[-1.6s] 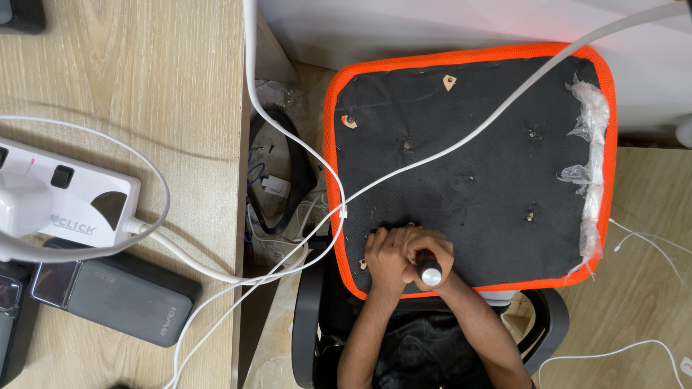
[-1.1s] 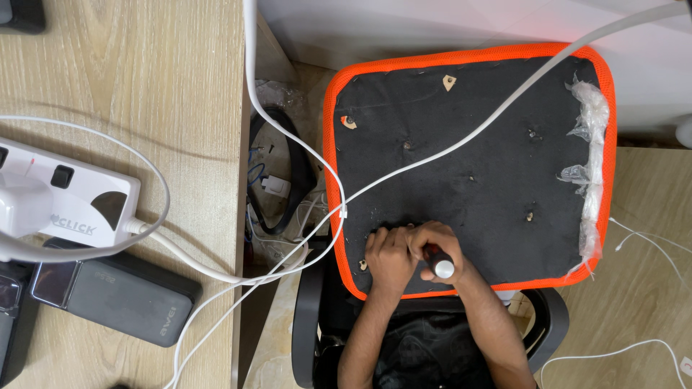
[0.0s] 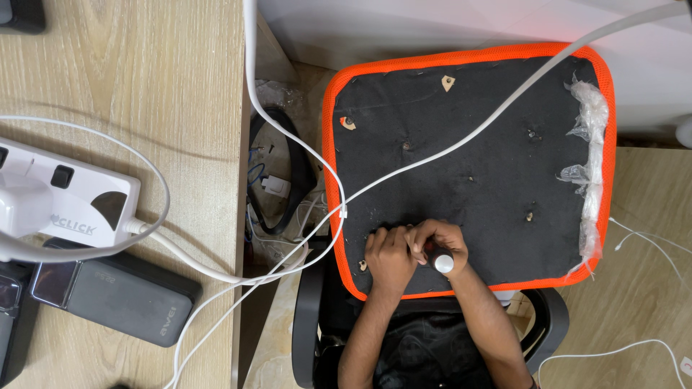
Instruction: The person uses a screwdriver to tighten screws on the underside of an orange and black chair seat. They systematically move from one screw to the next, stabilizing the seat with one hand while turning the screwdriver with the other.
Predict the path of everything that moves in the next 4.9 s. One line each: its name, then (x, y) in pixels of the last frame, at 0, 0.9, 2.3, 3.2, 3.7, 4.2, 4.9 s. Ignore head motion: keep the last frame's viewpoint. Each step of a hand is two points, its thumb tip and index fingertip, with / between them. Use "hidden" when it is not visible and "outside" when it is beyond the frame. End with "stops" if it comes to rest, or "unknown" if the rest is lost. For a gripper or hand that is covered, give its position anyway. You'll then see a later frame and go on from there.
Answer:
red and black screwdriver: (436, 253) (437, 238) (456, 210) (424, 238) (430, 232) (414, 240) (429, 237)
left hand: (415, 228)/(405, 236) (415, 232)/(406, 241) (411, 218)/(406, 223) (409, 220)/(403, 220) stops
right hand: (431, 252)/(420, 250) (431, 247)/(426, 227) (444, 234)/(435, 206) (407, 220)/(414, 215) (412, 221)/(408, 219) (409, 220)/(413, 217) (408, 230)/(410, 222)

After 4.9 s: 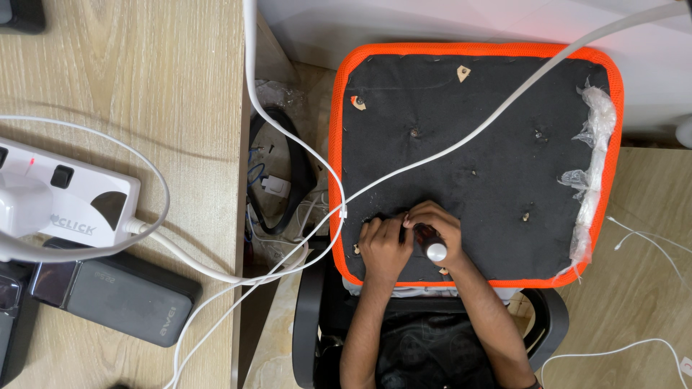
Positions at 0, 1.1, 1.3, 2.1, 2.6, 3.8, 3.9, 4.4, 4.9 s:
red and black screwdriver: (428, 238) (432, 234) (434, 224) (441, 223) (425, 230) (455, 217) (448, 221) (411, 251) (437, 220)
right hand: (408, 230)/(410, 223) (410, 221)/(418, 218) (414, 223)/(415, 218) (409, 224)/(419, 214) (412, 228)/(413, 220) (426, 221)/(422, 215) (421, 224)/(421, 216) (405, 230)/(410, 227) (414, 226)/(412, 219)

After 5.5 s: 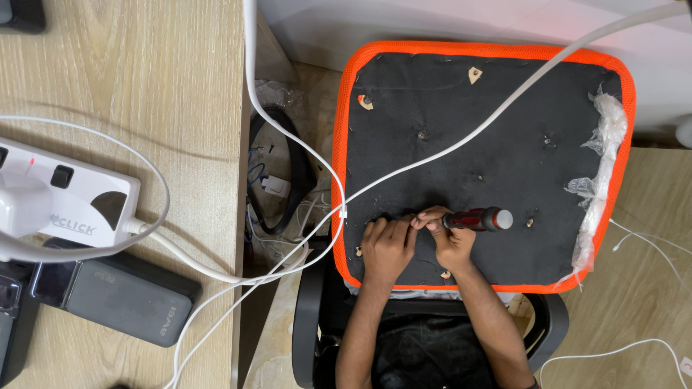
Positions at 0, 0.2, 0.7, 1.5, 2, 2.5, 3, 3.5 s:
red and black screwdriver: (463, 220) (455, 221) (468, 219) (457, 220) (474, 206) (491, 203) (474, 222) (463, 238)
orange and black chair seat: (482, 169) (482, 168) (492, 166) (480, 165) (477, 168) (474, 169) (470, 169) (468, 172)
left hand: (414, 222)/(408, 221) (414, 222)/(406, 224) (423, 217)/(415, 213) (417, 218)/(410, 213) (413, 229)/(408, 221) (421, 227)/(403, 229) (402, 230)/(404, 220) (402, 233)/(404, 224)
right hand: (427, 221)/(423, 216) (424, 223)/(420, 218) (423, 216)/(431, 209) (419, 225)/(428, 214) (432, 223)/(430, 219) (442, 213)/(446, 212) (427, 225)/(429, 223) (416, 236)/(424, 231)

